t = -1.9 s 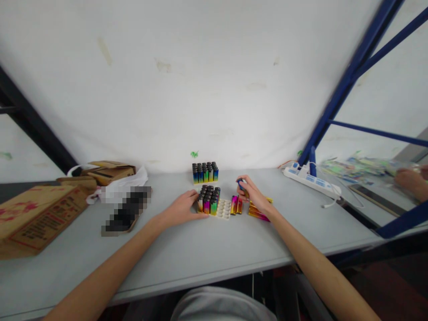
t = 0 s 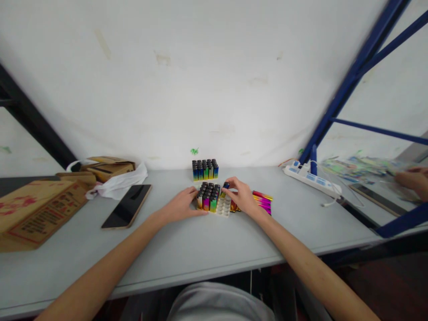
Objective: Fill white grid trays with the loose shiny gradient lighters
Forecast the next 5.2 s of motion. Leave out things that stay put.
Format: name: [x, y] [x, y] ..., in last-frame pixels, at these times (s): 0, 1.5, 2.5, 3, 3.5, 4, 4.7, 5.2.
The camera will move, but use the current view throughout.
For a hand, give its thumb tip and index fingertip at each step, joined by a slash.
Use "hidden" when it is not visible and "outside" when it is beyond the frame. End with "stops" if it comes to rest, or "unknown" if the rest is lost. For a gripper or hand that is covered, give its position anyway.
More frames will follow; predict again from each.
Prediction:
red-gold gradient lighter: hidden [238, 194] [240, 189] [240, 188] [234, 190] [230, 195] [223, 195] [223, 195]
red-gold gradient lighter: [263, 195] [263, 195] [263, 195] [263, 195] [263, 195] [263, 195] [263, 195] [258, 189]
right hand: [223, 190]/[225, 187] [239, 196]/[235, 186] [231, 185]/[239, 195] [232, 186]/[239, 195] [228, 188]/[233, 195] [220, 197]/[228, 201] [229, 191]/[235, 198] [255, 189]/[254, 190]

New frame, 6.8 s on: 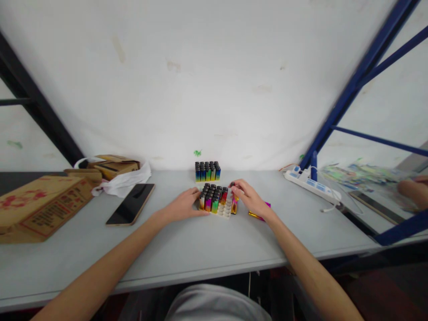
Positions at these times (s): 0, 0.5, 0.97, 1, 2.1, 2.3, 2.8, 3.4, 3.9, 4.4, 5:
red-gold gradient lighter: [233, 188] [231, 196] [223, 199] [223, 199] [223, 199] [223, 199] [223, 199] [223, 199] hidden hidden hidden
magenta-gold gradient lighter: [263, 202] [263, 202] [263, 202] [261, 201] [239, 185] [240, 189] [239, 192] [232, 194] [227, 202] [222, 202] [222, 202]
right hand: [233, 187]/[230, 189] [221, 200]/[226, 201] [258, 197]/[257, 197] [259, 198]/[257, 198] [234, 181]/[232, 190] [231, 186]/[237, 198] [231, 190]/[237, 199] [226, 196]/[233, 202] [219, 206]/[226, 205] [233, 197]/[237, 195] [235, 197]/[237, 192]

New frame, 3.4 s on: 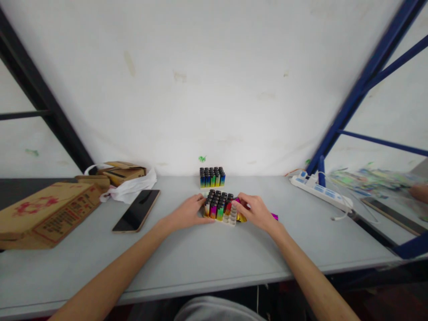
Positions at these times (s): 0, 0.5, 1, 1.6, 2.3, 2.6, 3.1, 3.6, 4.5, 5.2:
magenta-gold gradient lighter: [239, 215] [240, 214] [240, 212] [243, 211] [243, 194] [247, 198] [246, 201] [243, 199] [237, 210] [230, 209]
magenta-gold gradient lighter: [238, 202] [233, 209] [228, 209] [228, 209] [228, 209] [228, 209] [228, 209] [228, 209] hidden hidden
right hand: [232, 203]/[238, 210] [224, 214]/[231, 213] [239, 205]/[243, 202] [241, 205]/[243, 199] [241, 189]/[238, 192] [238, 193]/[245, 205] [237, 199]/[244, 208] [236, 198]/[237, 203] [227, 214]/[231, 215] [225, 217]/[230, 212]

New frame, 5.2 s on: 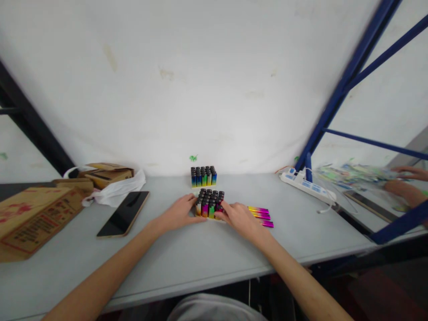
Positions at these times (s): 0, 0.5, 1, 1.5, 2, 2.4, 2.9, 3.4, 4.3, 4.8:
magenta-gold gradient lighter: [258, 210] [258, 211] [253, 194] [236, 193] [241, 194] [241, 194] [237, 193] [226, 197] [222, 200] [222, 200]
magenta-gold gradient lighter: [261, 215] [261, 215] [261, 215] [261, 215] [261, 215] [261, 215] [261, 215] [261, 215] [258, 214] [243, 187]
right hand: [216, 216]/[222, 211] [256, 208]/[255, 206] [251, 193]/[251, 193] [235, 187]/[232, 191] [234, 193]/[240, 201] [232, 192]/[239, 201] [230, 192]/[235, 200] [225, 197]/[230, 205] [261, 216]/[262, 216] [241, 175]/[240, 182]

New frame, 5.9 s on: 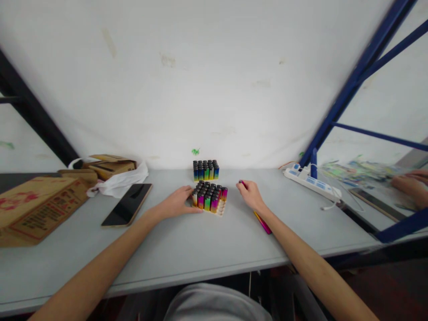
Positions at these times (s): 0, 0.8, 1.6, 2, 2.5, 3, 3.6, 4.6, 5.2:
magenta-gold gradient lighter: [242, 185] [239, 184] [224, 196] [224, 196] [224, 196] [224, 196] [224, 196] [224, 196] hidden
magenta-gold gradient lighter: [263, 223] [263, 223] [263, 223] [264, 223] [260, 181] [242, 181] [242, 189] [230, 201] [223, 198]
right hand: [238, 184]/[243, 192] [235, 184]/[236, 190] [229, 197]/[236, 202] [263, 225]/[260, 221] [261, 182]/[262, 174] [237, 179]/[235, 183] [236, 187]/[241, 196] [227, 195]/[233, 205] [224, 200]/[229, 209]

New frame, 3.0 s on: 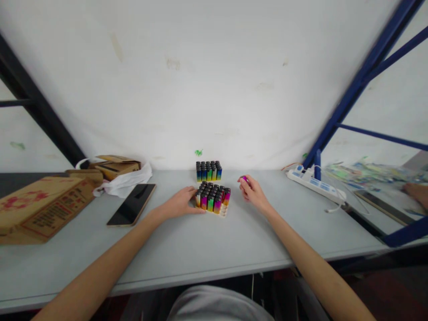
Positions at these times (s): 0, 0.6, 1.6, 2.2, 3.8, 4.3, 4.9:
white grid tray of mixed-color lighters: [212, 200] [212, 198] [212, 199] [214, 197] [221, 199] stops
white grid tray of blue-green lighters: [209, 171] [209, 171] [209, 171] [209, 171] [222, 178] stops
magenta-gold gradient lighter: [245, 182] [245, 189] [233, 201] [226, 198] hidden hidden hidden
left hand: [206, 212]/[199, 200] [206, 212]/[199, 200] [206, 212]/[201, 199] [207, 211]/[202, 198] [210, 174]/[215, 174] [212, 174]/[216, 172] [200, 170]/[204, 171]
right hand: [240, 179]/[238, 183] [239, 188]/[244, 196] [230, 195]/[236, 205] [227, 200]/[232, 209] unknown

